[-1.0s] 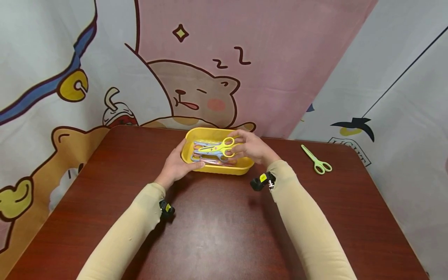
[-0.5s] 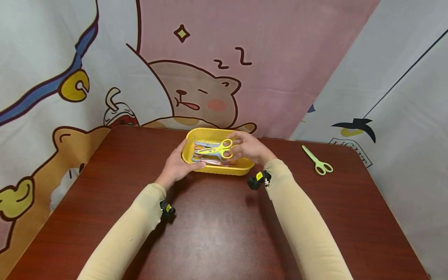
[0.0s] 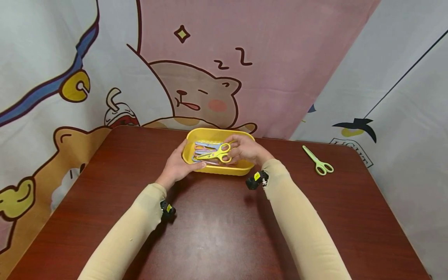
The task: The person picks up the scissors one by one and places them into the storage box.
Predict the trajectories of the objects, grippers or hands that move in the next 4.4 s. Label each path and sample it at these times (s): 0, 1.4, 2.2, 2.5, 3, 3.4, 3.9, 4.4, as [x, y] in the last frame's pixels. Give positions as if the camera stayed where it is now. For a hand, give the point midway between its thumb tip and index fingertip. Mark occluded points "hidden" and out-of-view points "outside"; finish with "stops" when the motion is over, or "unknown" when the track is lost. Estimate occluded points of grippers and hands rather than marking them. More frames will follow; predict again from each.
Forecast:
right hand: [230, 150] [229, 152] [233, 151] [235, 151] [238, 151] [242, 149] [250, 147] [257, 147]

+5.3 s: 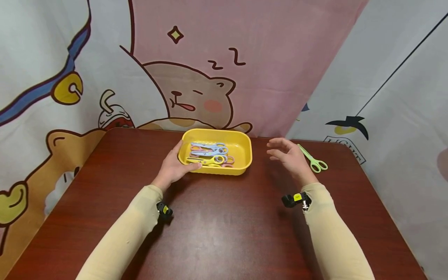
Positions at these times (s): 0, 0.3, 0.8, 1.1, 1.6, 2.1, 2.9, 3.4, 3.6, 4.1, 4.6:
light green scissors: [312, 160] [312, 160] [312, 160] [312, 160] [312, 160] [312, 160] [314, 158] [314, 157] [312, 157] [302, 158] [299, 157]
right hand: [274, 147] [282, 148] [294, 149] [300, 149] [313, 150] [324, 155] [325, 161] [324, 161] stops

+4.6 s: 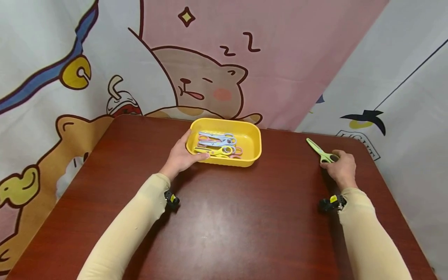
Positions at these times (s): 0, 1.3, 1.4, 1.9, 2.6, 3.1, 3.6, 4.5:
light green scissors: [322, 153] [318, 148] [319, 147] [320, 146] [322, 149] [312, 150] [300, 146] [305, 144]
right hand: [335, 158] [330, 154] [330, 153] [329, 152] [329, 151] [324, 149] [317, 147] [315, 145]

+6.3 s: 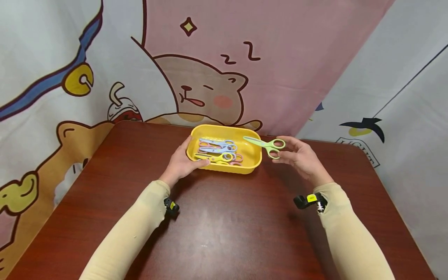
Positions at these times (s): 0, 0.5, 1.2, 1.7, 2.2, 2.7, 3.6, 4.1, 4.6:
light green scissors: [265, 145] [261, 141] [256, 138] [251, 138] [247, 138] [243, 138] [234, 140] [230, 142] [225, 142]
right hand: [281, 146] [277, 143] [271, 139] [267, 138] [262, 138] [258, 136] [250, 138] [246, 139] [245, 139]

